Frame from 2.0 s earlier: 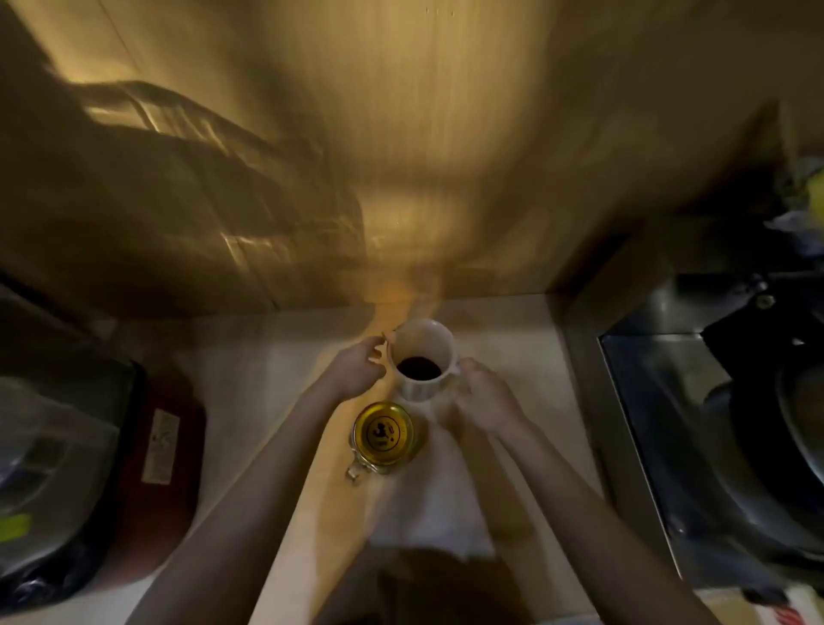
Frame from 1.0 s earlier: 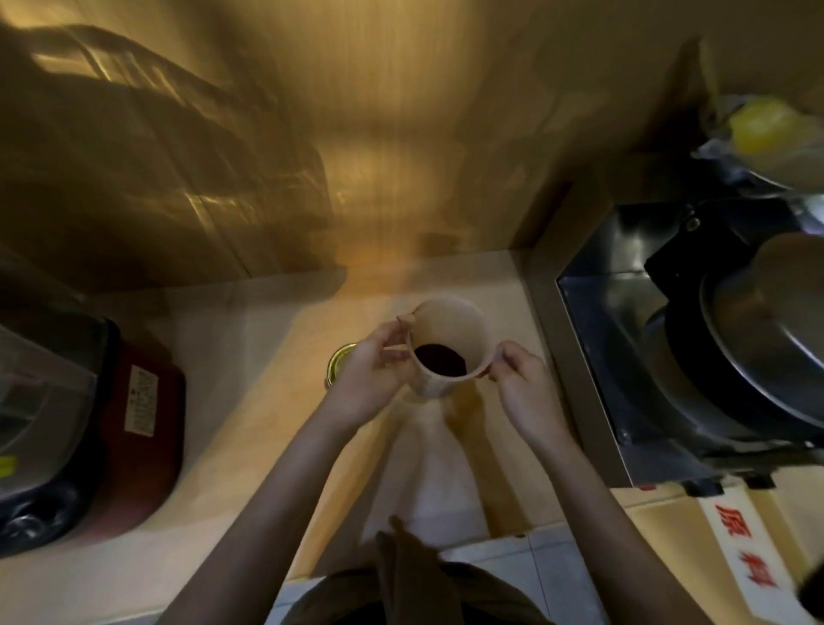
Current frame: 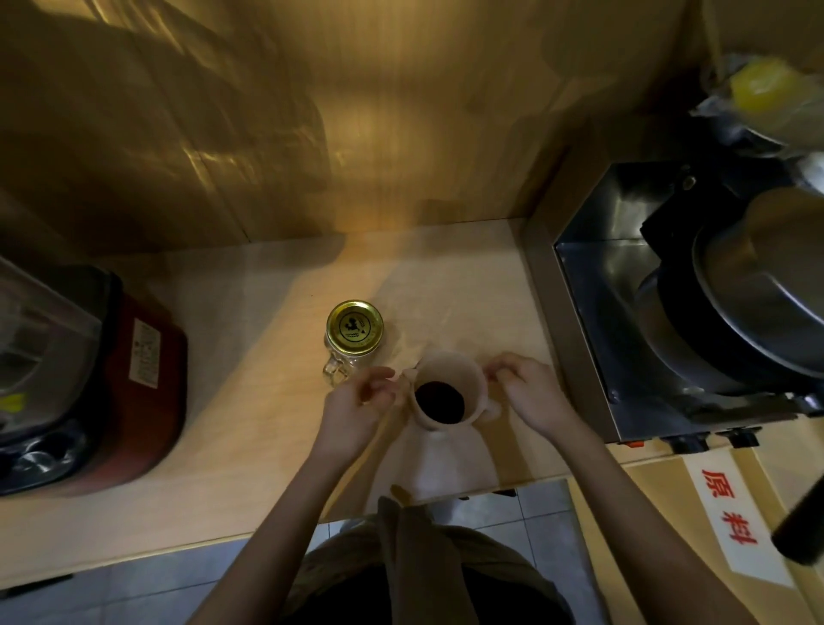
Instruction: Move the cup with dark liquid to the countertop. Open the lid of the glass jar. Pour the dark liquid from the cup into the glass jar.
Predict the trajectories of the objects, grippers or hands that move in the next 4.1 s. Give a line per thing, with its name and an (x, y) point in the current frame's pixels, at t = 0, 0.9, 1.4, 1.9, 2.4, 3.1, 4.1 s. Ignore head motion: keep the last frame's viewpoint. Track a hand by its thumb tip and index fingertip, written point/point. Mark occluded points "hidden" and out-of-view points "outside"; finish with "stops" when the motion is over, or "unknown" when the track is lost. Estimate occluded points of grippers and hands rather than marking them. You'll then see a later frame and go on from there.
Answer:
translucent plastic measuring cup: (447, 393) (447, 393) (447, 393) (447, 393) (447, 393) (449, 379) (441, 210)
glass jar with handle: (354, 350) (360, 342) (362, 341) (362, 341) (361, 341) (363, 344) (343, 307)
gold metal jar lid: (354, 327) (378, 299) (405, 310) (406, 314) stops
left hand: (389, 390)/(397, 372) (380, 367)/(336, 326) (379, 372)/(337, 328) (379, 371)/(336, 328) (377, 371)/(336, 327) (332, 358)/(357, 377) (311, 244)/(311, 291)
right hand: (499, 373)/(478, 375) (365, 318)/(369, 274) (396, 337)/(410, 289) (409, 325)/(419, 293) (487, 358)/(481, 372) (483, 382)/(480, 403) (463, 129)/(479, 181)

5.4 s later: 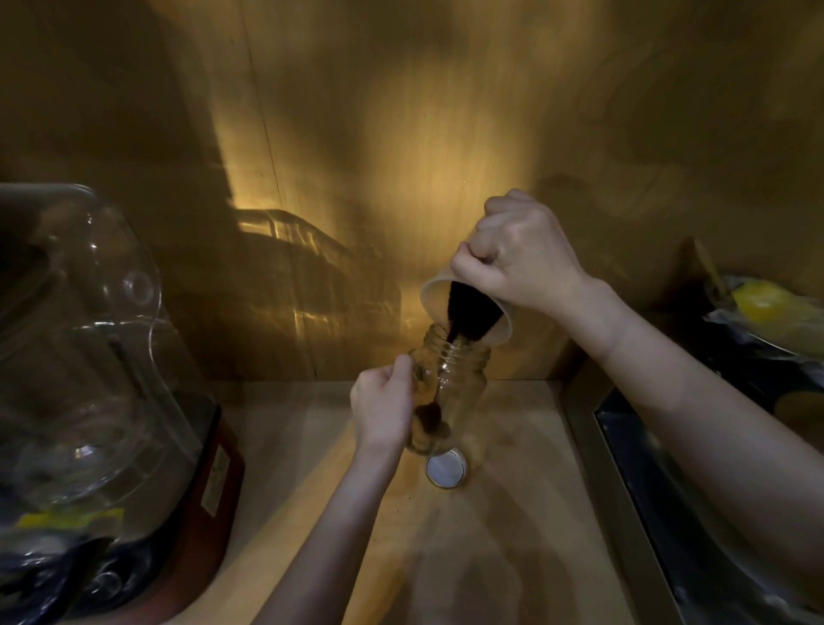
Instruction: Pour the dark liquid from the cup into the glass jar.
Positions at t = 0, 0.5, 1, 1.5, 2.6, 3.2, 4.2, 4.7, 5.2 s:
translucent plastic measuring cup: (474, 283) (476, 272) (479, 258) (483, 247) (481, 238) (481, 237) (476, 235) (474, 245) (475, 254)
glass jar with handle: (445, 389) (449, 383) (453, 376) (453, 372) (452, 373) (451, 374) (449, 374) (445, 380) (439, 382)
left hand: (404, 357)/(410, 390) (406, 348)/(409, 382) (411, 342)/(415, 374) (413, 338)/(421, 378) (412, 340)/(419, 378) (412, 340)/(418, 371) (409, 340)/(415, 372) (409, 343)/(415, 375) (403, 347)/(410, 376)
right hand: (466, 235)/(494, 271) (464, 224)/(490, 257) (469, 213)/(497, 248) (468, 210)/(496, 243) (460, 219)/(487, 251) (453, 227)/(485, 259) (445, 236)/(478, 265) (447, 248)/(480, 276) (458, 254)/(488, 282)

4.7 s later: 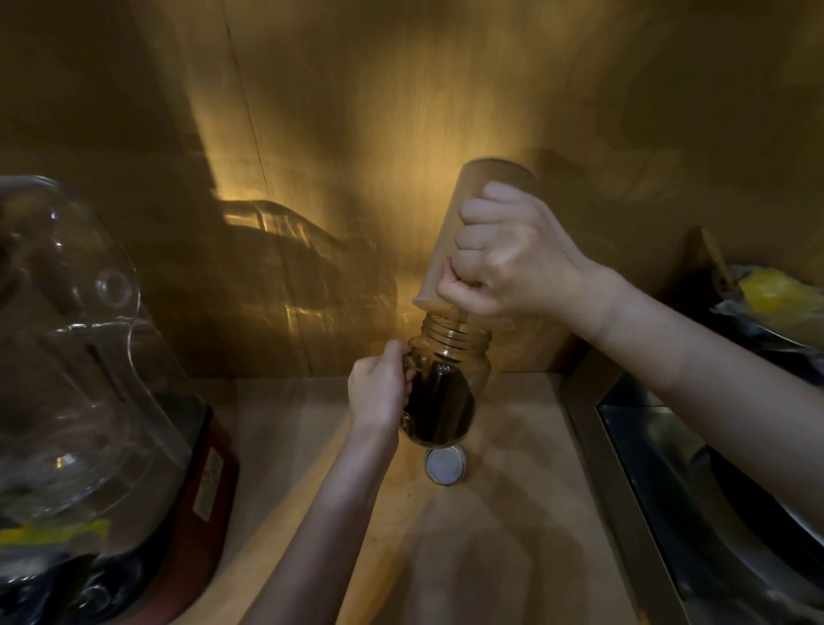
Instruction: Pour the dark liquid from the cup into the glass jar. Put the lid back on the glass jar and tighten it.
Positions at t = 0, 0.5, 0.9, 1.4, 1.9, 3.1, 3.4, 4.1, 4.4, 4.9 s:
translucent plastic measuring cup: (476, 240) (477, 249) (462, 333) (427, 375) (426, 385) stops
glass jar with handle: (445, 381) (439, 382) (410, 419) (374, 464) (405, 479) (401, 478) (395, 480) (386, 490) (385, 490) (395, 486)
gold metal jar lid: (445, 464) (445, 464) (445, 464) (445, 464) (445, 464) (452, 460) (421, 454) (394, 472) stops
left hand: (406, 342)/(413, 377) (401, 346)/(408, 378) (367, 392)/(374, 415) (328, 440)/(333, 471) (367, 461)/(373, 487) (412, 511)/(390, 449) stops
right hand: (446, 243)/(482, 272) (458, 248)/(490, 278) (487, 291)/(500, 316) (457, 370)/(460, 383) (463, 390)/(454, 399) (447, 495)/(445, 414) (413, 491)/(405, 409) (387, 500)/(386, 442) (375, 489)/(397, 436) (398, 470)/(440, 463)

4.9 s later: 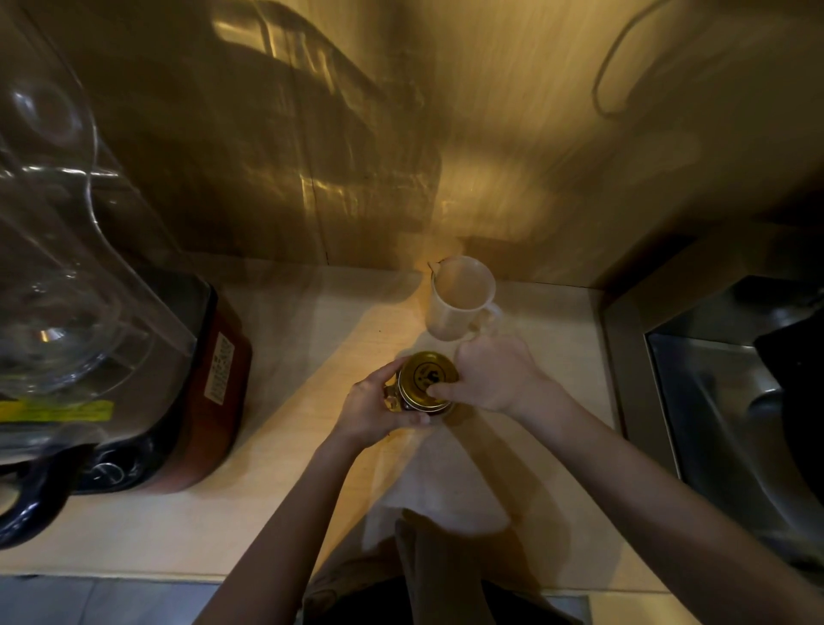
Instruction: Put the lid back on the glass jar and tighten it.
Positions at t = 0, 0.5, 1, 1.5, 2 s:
right hand: (425, 381)/(474, 381) (445, 414)/(440, 363) (446, 416)/(421, 347) (442, 416)/(423, 356) (419, 415)/(414, 348)

